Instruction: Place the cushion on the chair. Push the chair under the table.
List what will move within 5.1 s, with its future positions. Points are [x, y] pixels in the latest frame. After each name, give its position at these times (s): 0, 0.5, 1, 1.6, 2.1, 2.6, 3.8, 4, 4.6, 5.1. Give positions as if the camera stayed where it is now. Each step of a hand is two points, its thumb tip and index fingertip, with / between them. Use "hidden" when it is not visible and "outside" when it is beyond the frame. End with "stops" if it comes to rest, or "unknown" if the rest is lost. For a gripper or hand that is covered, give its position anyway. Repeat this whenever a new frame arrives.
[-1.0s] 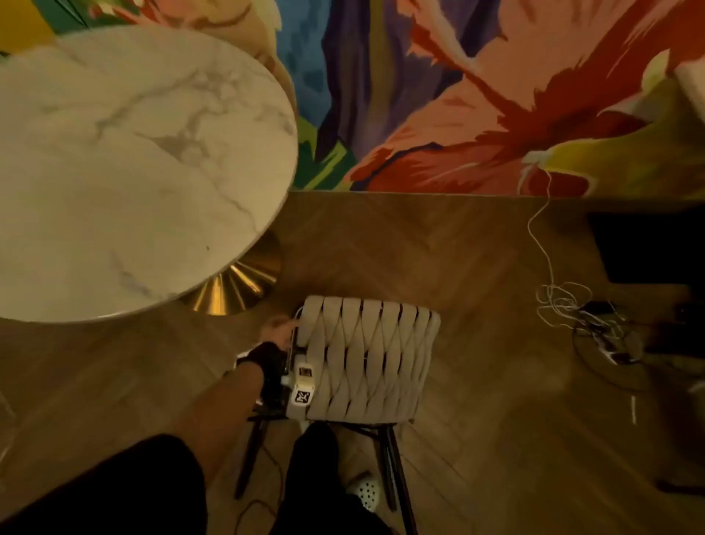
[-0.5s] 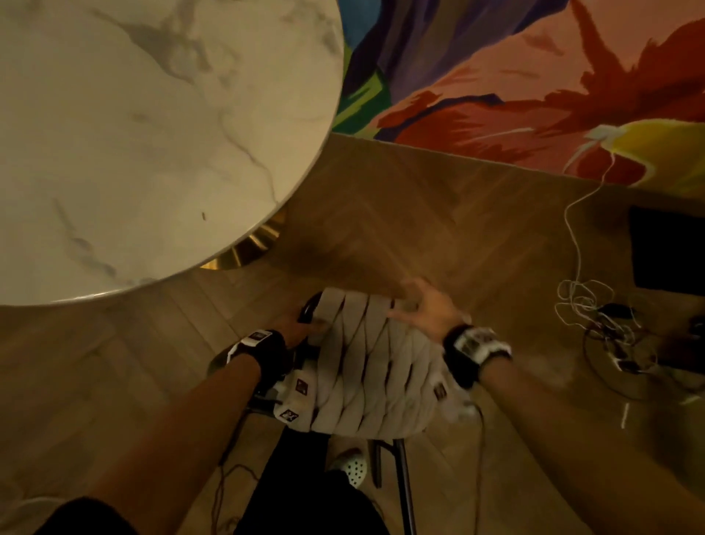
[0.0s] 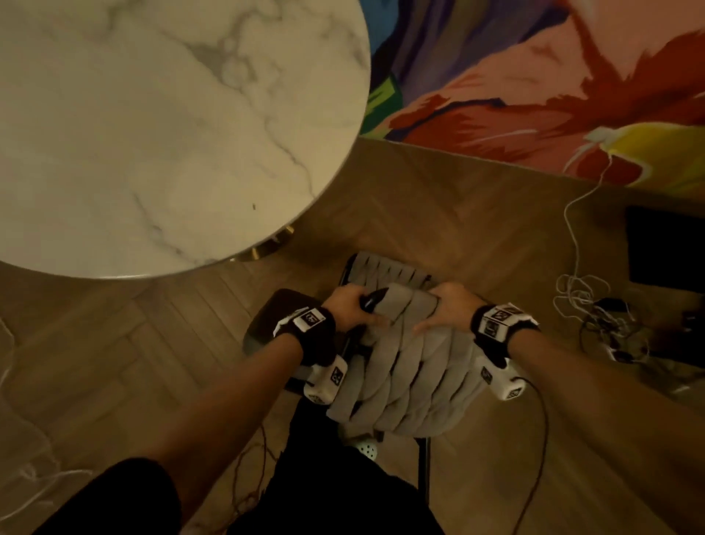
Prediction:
woven-back chair with grey seat: [380, 353] [460, 280] [426, 336] [423, 382] [423, 382] [440, 352] [446, 184] [448, 159] [461, 132] [449, 142]
left hand: [390, 325]/[374, 315] [374, 396]/[373, 389] [325, 478]/[332, 464] [278, 501]/[283, 488] [307, 486]/[322, 502] [300, 495]/[311, 500] [285, 241]/[294, 249] [297, 231]/[304, 241] [412, 231]/[404, 225] [405, 256]/[404, 248]
right hand: [411, 332]/[416, 313] [434, 411]/[437, 400] [382, 487]/[378, 468] [420, 519]/[417, 531] outside/[497, 530] [469, 475]/[457, 470] [483, 274]/[476, 283] [487, 247]/[483, 255] [539, 228]/[531, 239] [562, 155]/[555, 163]

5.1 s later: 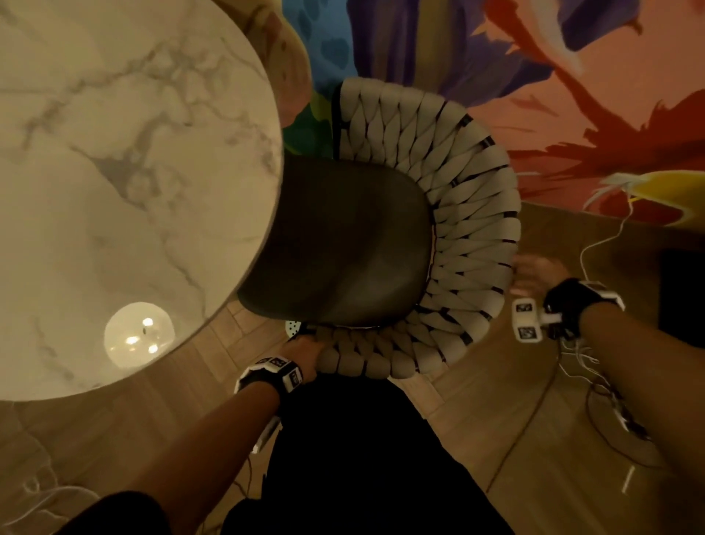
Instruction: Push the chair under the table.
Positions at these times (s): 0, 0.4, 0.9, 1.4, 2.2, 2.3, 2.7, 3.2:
left hand: [320, 367]/[328, 350] [317, 362]/[325, 351] [304, 360]/[313, 347] [304, 364]/[313, 341] [293, 344]/[284, 340] [293, 349]/[283, 344] [293, 353]/[281, 350] [296, 349]/[282, 344]
right hand: [512, 259]/[510, 260] [500, 237]/[515, 236] [491, 233]/[500, 231] [476, 260]/[487, 256] [466, 285]/[471, 294] [466, 293]/[470, 301] [470, 295]/[473, 300] [473, 299]/[477, 296]

